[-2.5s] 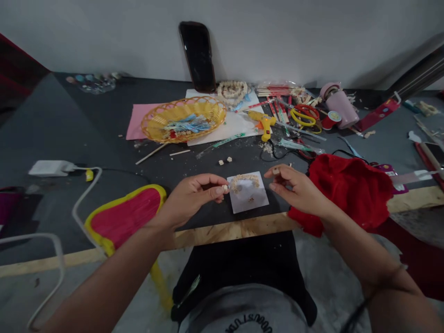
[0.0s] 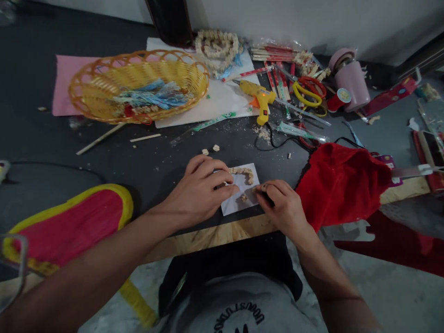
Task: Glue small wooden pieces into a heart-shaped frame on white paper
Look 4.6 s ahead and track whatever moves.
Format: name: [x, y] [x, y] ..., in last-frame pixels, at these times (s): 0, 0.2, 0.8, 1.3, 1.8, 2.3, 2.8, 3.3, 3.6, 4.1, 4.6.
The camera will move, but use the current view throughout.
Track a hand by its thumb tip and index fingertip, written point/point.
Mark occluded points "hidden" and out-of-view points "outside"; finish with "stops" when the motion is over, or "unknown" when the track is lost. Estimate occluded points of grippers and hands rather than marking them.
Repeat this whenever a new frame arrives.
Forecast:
left hand: [225, 189]/[237, 191] [225, 189]/[237, 194] [222, 188]/[227, 187] [223, 183]/[230, 171] [226, 197]/[230, 160] [227, 196]/[231, 158] [222, 189]/[231, 158] [223, 185]/[233, 157] [223, 184]/[234, 153] [224, 185]/[235, 159] [223, 186]/[234, 158]
right hand: [259, 193]/[254, 193] [257, 192]/[252, 192] [240, 196]/[238, 197] [258, 191]/[256, 192] [265, 189]/[264, 188] [271, 191]/[268, 186] [253, 172]/[253, 172] [241, 171]/[239, 174] [241, 172]/[238, 175] [241, 172]/[238, 172] [255, 171]/[251, 167]

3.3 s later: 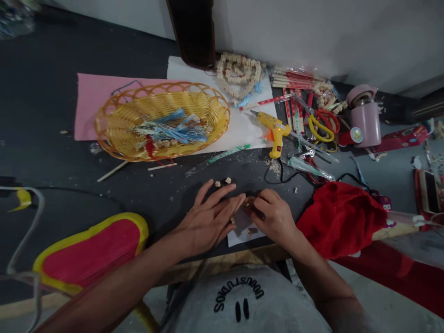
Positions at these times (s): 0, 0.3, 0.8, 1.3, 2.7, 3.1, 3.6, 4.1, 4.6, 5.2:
left hand: [233, 220]/[246, 196] [234, 219]/[248, 195] [234, 220]/[247, 197] [233, 221]/[247, 198] [233, 223]/[246, 197] [228, 215]/[239, 202] [247, 274]/[253, 269] [227, 249]/[231, 240] [227, 258]/[236, 247] [225, 256]/[236, 248]
right hand: [250, 206]/[248, 208] [250, 205]/[247, 207] [250, 207]/[247, 205] [264, 208]/[261, 203] [274, 200]/[270, 201] [284, 210]/[276, 207] [274, 242]/[269, 238] [281, 234]/[274, 231] [277, 234]/[272, 234] [268, 232]/[263, 230]

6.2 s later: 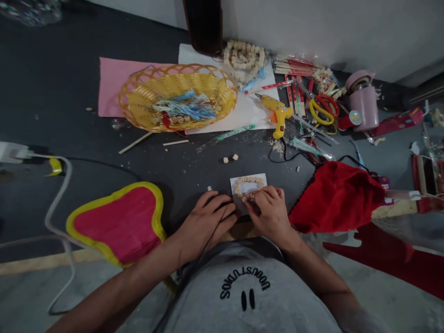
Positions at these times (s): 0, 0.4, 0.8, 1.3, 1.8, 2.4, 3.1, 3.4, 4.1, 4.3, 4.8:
yellow hot glue gun: [277, 110] [277, 110] [277, 110] [277, 110] [277, 110] [277, 110] [284, 104] [331, 85] [301, 138] [292, 148] [283, 154]
small wooden piece: [243, 198] [244, 198] [243, 198] [244, 197] [243, 202] [232, 189] [228, 186] [230, 175] [237, 155] stops
left hand: [232, 219]/[238, 219] [230, 218]/[238, 217] [233, 220]/[238, 218] [230, 219]/[237, 219] [236, 219]/[242, 210] [242, 196]/[235, 191] [228, 189]/[225, 185] [234, 178]/[231, 175] [243, 156]/[240, 153] [240, 157]/[237, 149] [241, 159]/[236, 153]
right hand: [248, 200]/[249, 202] [246, 200]/[247, 201] [246, 201]/[247, 200] [246, 201]/[248, 203] [249, 205]/[250, 207] [282, 149]/[281, 142] [282, 115]/[292, 107] [320, 110]/[340, 94] [291, 158]/[286, 153] [296, 163]/[280, 167] [287, 171]/[274, 175]

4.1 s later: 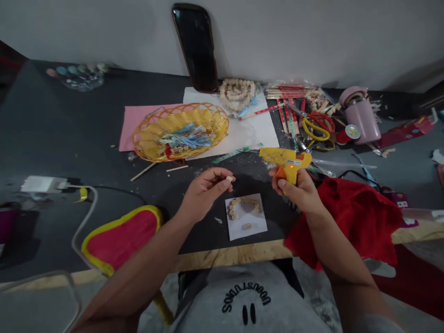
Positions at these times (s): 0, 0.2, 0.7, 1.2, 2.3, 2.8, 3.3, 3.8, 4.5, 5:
yellow hot glue gun: [287, 161] [277, 172] [271, 178] [270, 178] [269, 178] [288, 145] [279, 123] [275, 130] stops
small wooden piece: [230, 179] [227, 178] [226, 179] [227, 181] [227, 182] [225, 180] [222, 180] [229, 198] [238, 207] [248, 221]
left hand: [232, 181]/[231, 177] [229, 182]/[229, 173] [229, 184]/[227, 178] [229, 185]/[227, 179] [231, 187]/[226, 182] [229, 183]/[222, 178] [225, 186]/[219, 178] [233, 206]/[226, 197] [233, 208]/[235, 212] [225, 215]/[235, 212]
right hand: [279, 181]/[275, 174] [281, 187]/[269, 190] [274, 194]/[265, 197] [273, 194]/[267, 198] [273, 194]/[269, 201] [291, 150]/[286, 160] [274, 128]/[280, 137] [245, 211]/[244, 206] [234, 218]/[239, 210] [252, 223]/[253, 224]

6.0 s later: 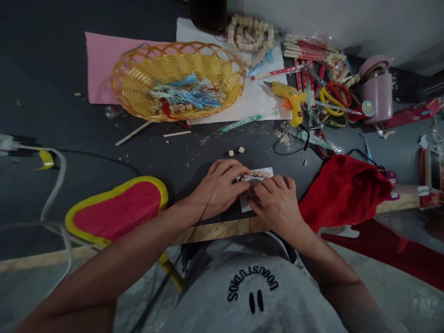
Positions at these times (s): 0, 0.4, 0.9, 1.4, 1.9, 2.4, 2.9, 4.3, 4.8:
left hand: [242, 187]/[248, 188] [242, 187]/[248, 189] [243, 186]/[249, 186] [243, 186]/[247, 187] [238, 189]/[249, 190] [232, 206]/[250, 199] [238, 205]/[249, 198] [235, 205]/[248, 196] [182, 121]/[186, 112]
right hand: [251, 195]/[255, 194] [253, 194]/[255, 195] [252, 196]/[256, 196] [253, 194]/[256, 195] [271, 190]/[270, 190] [288, 179]/[284, 179] [286, 179]/[282, 183] [286, 180]/[282, 184] [284, 183]/[281, 182]

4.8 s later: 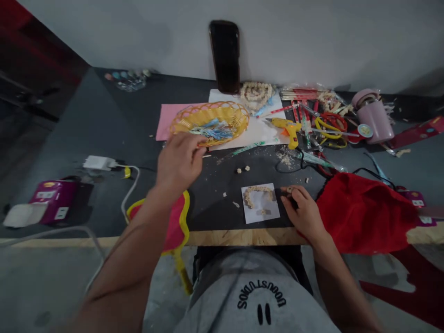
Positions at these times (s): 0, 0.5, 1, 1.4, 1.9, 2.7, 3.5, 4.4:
bunch of blue wrappers: [214, 130] [217, 130] [210, 117] stops
small red wrapper: [197, 140] [197, 140] [197, 140] [196, 139] [186, 116] hidden [201, 109] hidden
left hand: [204, 148]/[207, 142] [202, 134]/[208, 134] [192, 104]/[199, 99] [196, 142]/[204, 143] [182, 105]/[190, 100] unknown
right hand: [284, 197]/[282, 195] [276, 199]/[273, 195] unknown

